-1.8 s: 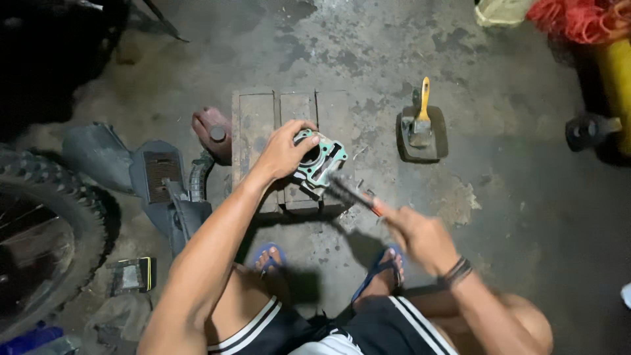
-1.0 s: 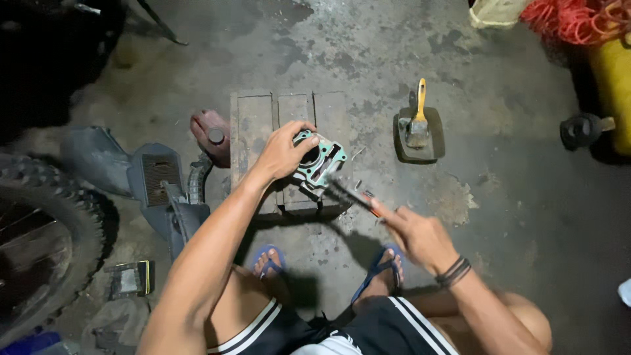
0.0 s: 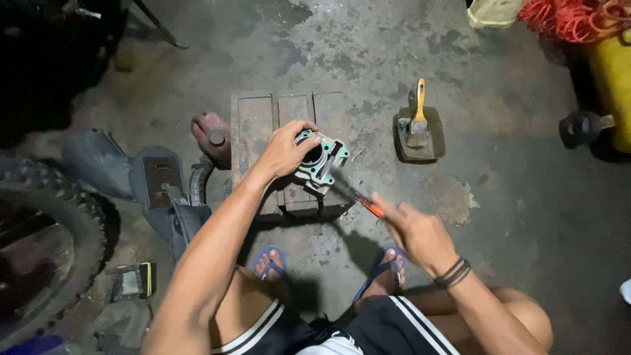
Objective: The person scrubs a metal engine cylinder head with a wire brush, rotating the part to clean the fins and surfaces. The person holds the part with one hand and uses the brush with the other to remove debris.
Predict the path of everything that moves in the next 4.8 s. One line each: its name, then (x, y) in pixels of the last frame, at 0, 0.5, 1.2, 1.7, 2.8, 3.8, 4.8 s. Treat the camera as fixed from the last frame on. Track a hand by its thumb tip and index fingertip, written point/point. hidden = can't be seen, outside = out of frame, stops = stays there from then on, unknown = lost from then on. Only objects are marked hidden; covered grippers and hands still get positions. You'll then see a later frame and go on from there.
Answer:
metal engine cylinder with green gasket: (321, 160) (323, 160) (320, 161) (326, 152) (331, 146) stops
wire brush with red and black handle: (359, 195) (366, 190) (444, 168) (406, 186) (371, 178) (363, 185) (375, 175)
left hand: (319, 139)/(317, 129) (319, 139)/(318, 130) (338, 188)/(303, 116) (335, 177)/(313, 113) (338, 116)/(331, 116) (334, 121)/(330, 118) (335, 121)/(329, 120)
right hand: (390, 223)/(374, 200) (394, 216)/(380, 195) (441, 200)/(452, 170) (409, 216)/(414, 187) (384, 186)/(393, 206) (376, 199)/(377, 222) (389, 180)/(394, 209)

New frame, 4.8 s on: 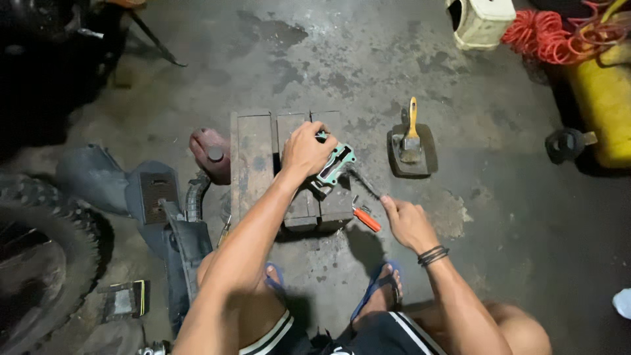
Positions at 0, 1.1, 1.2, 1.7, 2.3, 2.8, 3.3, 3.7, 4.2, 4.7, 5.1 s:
wire brush with red and black handle: (373, 191) (372, 187) (371, 190) (372, 192) (375, 189) (374, 189) (366, 196) (374, 190) (370, 195) (358, 209) (372, 192)
right hand: (386, 196)/(391, 224) (385, 197)/(398, 217) (382, 199)/(394, 222) (383, 194)/(397, 216) (386, 193)/(398, 219) (386, 193)/(395, 223) (379, 206)/(389, 224) (386, 196)/(394, 221) (383, 199)/(389, 226) (371, 216)/(380, 245) (384, 197)/(393, 225)

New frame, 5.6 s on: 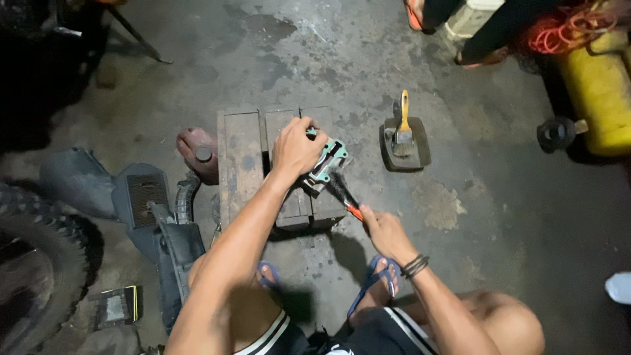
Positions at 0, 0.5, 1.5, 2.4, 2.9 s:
wire brush with red and black handle: (352, 202) (365, 184) (378, 172) stops
right hand: (365, 210)/(371, 236) (375, 197)/(387, 216) (389, 178)/(407, 188) (386, 182)/(405, 193) (383, 183)/(403, 188)

